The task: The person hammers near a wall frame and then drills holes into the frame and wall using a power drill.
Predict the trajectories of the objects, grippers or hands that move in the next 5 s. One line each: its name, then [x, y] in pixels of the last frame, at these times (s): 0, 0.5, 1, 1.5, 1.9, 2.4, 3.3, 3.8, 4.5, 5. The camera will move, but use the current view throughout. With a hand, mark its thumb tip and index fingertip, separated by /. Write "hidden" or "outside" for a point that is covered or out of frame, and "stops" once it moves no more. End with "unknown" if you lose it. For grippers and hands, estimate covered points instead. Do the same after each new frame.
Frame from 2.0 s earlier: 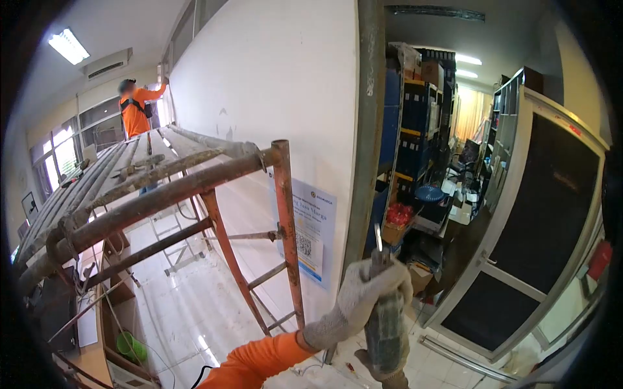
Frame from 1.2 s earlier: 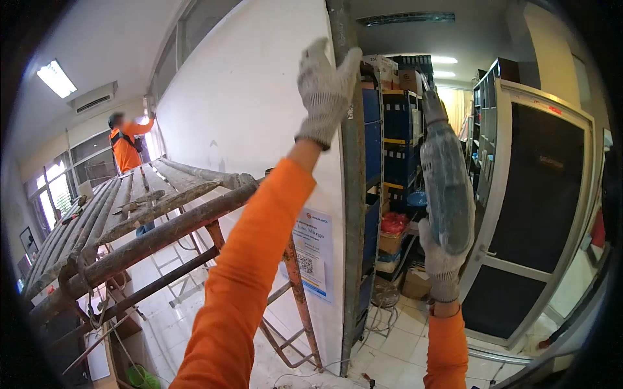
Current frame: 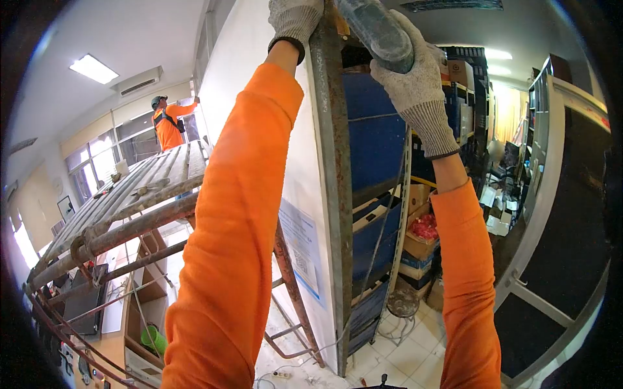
dusty teal corded power drill: [373, 27] [369, 26] [375, 21] [372, 26] [368, 26] [366, 27] [367, 11] [430, 96] [385, 367] [313, 372]
left hand: outside outside outside outside outside outside outside outside [345, 87]/[311, 53] [351, 183]/[320, 138]
right hand: [371, 65]/[390, 17] [364, 54]/[390, 4] [358, 39]/outside [355, 43]/[379, 1] [353, 42]/[377, 2] [353, 43]/[377, 2] [359, 27]/outside [410, 148]/[452, 89] [386, 386]/[389, 372] [308, 380]/[316, 375]

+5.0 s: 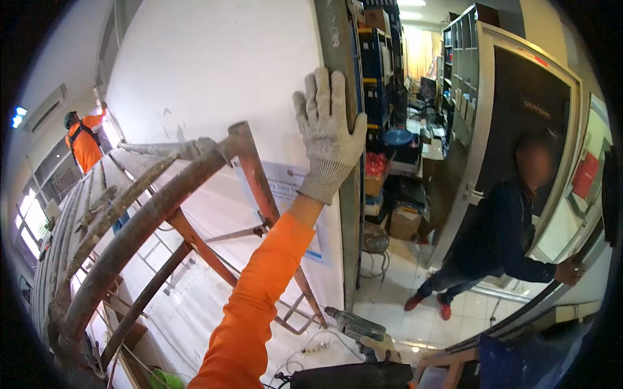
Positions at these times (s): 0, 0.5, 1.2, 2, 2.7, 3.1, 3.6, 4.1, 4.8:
dusty teal corded power drill: [360, 329] [358, 337] [364, 343] [377, 350] [362, 371] [355, 385] [363, 374] [368, 377] [365, 359]
left hand: [361, 118]/[336, 73] [387, 181]/[374, 184] [371, 223]/[367, 225] [365, 304]/[365, 302] [355, 359]/[360, 365] [351, 373]/[356, 378] [362, 368]/[362, 373] [370, 368]/[369, 374] [378, 347]/[375, 350]
right hand: [364, 337]/[363, 330] [357, 348]/[361, 342] [361, 352]/[365, 347] [369, 360]/[376, 353] [365, 379]/[364, 371] [396, 375]/[397, 376] [401, 376]/[403, 378] [406, 370]/[404, 372] [388, 322]/[384, 324]

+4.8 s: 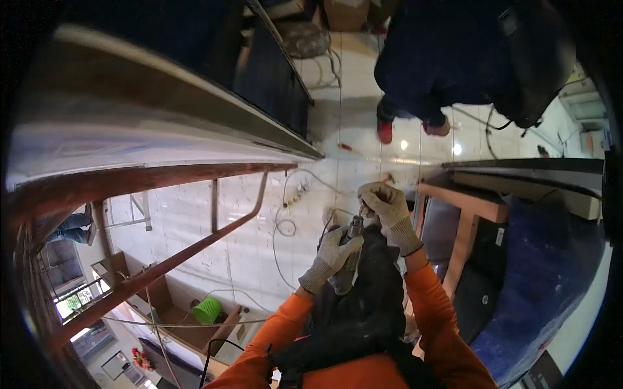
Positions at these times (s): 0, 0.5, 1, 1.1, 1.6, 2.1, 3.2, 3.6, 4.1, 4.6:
dusty teal corded power drill: [348, 263] [314, 293] [351, 273] [363, 263] [402, 232] [416, 160] [403, 133] stops
left hand: [361, 240]/[359, 237] [328, 275]/[323, 273] [364, 245]/[358, 245] [375, 229]/[371, 233] [361, 183]/[368, 180] [301, 117]/[349, 112] [277, 93]/[320, 92] [284, 98]/[319, 99] [279, 95]/[320, 93] [272, 97]/[314, 95]
right hand: [366, 192]/[361, 193] [331, 231]/[329, 225] [352, 192]/[347, 175] [356, 176]/[346, 155] [391, 160]/[367, 132] [434, 227]/[405, 146] [415, 186]/[394, 124] [412, 191]/[391, 128] [410, 190]/[393, 121] [416, 205]/[390, 117]

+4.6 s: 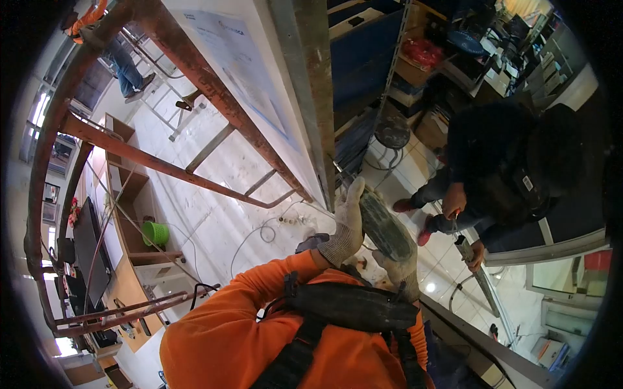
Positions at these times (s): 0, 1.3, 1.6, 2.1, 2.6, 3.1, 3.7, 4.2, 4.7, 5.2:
dusty teal corded power drill: [384, 225] [378, 219] [378, 215] [378, 222] [394, 239] [556, 240] hidden hidden hidden hidden
left hand: [355, 180]/[367, 190] [326, 164]/[345, 167] [324, 161]/[338, 158] [330, 159]/[336, 160] [346, 168]/[360, 168] outside unknown
right hand: [369, 255]/[386, 218] [371, 245]/[381, 215] [371, 246]/[381, 217] [373, 250]/[374, 237] [390, 269]/[390, 235] [528, 310]/[536, 214] unknown

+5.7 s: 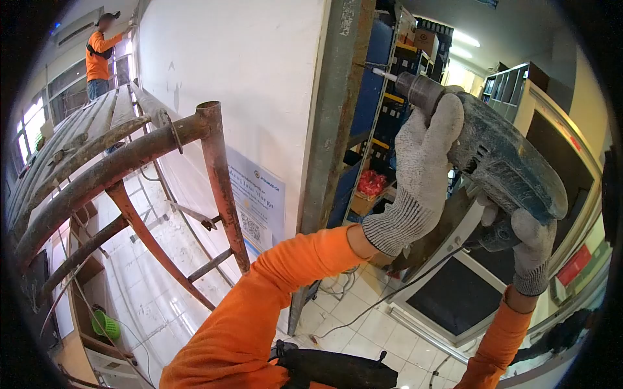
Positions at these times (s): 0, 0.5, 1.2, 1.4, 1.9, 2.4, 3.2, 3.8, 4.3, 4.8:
dusty teal corded power drill: [498, 156] [499, 158] [483, 147] [481, 149] [477, 151] [462, 158] [462, 174] [458, 232] [386, 332] [341, 361]
left hand: [440, 105]/[457, 106] [437, 102]/[458, 98] [421, 90]/[444, 81] [410, 90]/[440, 85] [366, 82]/[381, 70] [366, 81]/[382, 66] [358, 71]/[380, 69] [385, 123]/[401, 122] [358, 289]/[365, 291] [317, 335]/[321, 336]
right hand: [517, 220]/[502, 173] [513, 221]/[497, 178] [508, 211]/[485, 167] [497, 208]/[485, 172] [496, 207]/[484, 168] [480, 205]/[466, 175] [469, 225]/[464, 184] [466, 276]/[454, 238] [392, 349]/[382, 338] [343, 371]/[339, 367]

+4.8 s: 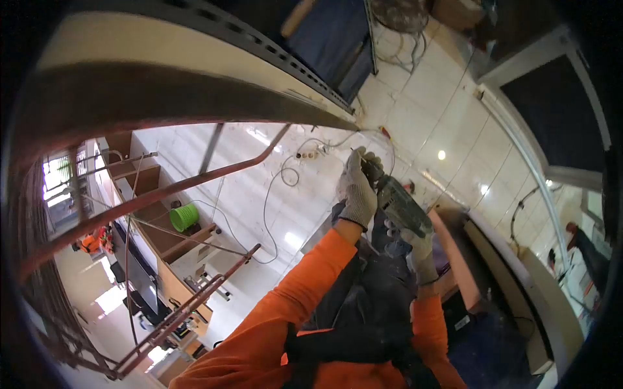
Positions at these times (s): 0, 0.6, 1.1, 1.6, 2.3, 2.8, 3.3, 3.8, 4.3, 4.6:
dusty teal corded power drill: [401, 206] [388, 168] [383, 161] [382, 158] stops
left hand: [357, 152]/[366, 152] [360, 134]/[365, 134] [351, 131]/[356, 129] [358, 134]/[366, 136] [359, 133]/[367, 136] [360, 132]/[366, 134] [348, 134]/[359, 132] [346, 131]/[353, 128] stops
right hand: [403, 231]/[400, 214] [391, 184]/[391, 177] [385, 177]/[386, 170] [384, 172]/[386, 162] [382, 175]/[386, 161] [382, 173]/[387, 157] [380, 170]/[383, 158] [379, 171]/[381, 162] [379, 172]/[380, 165] [380, 178]/[378, 168]

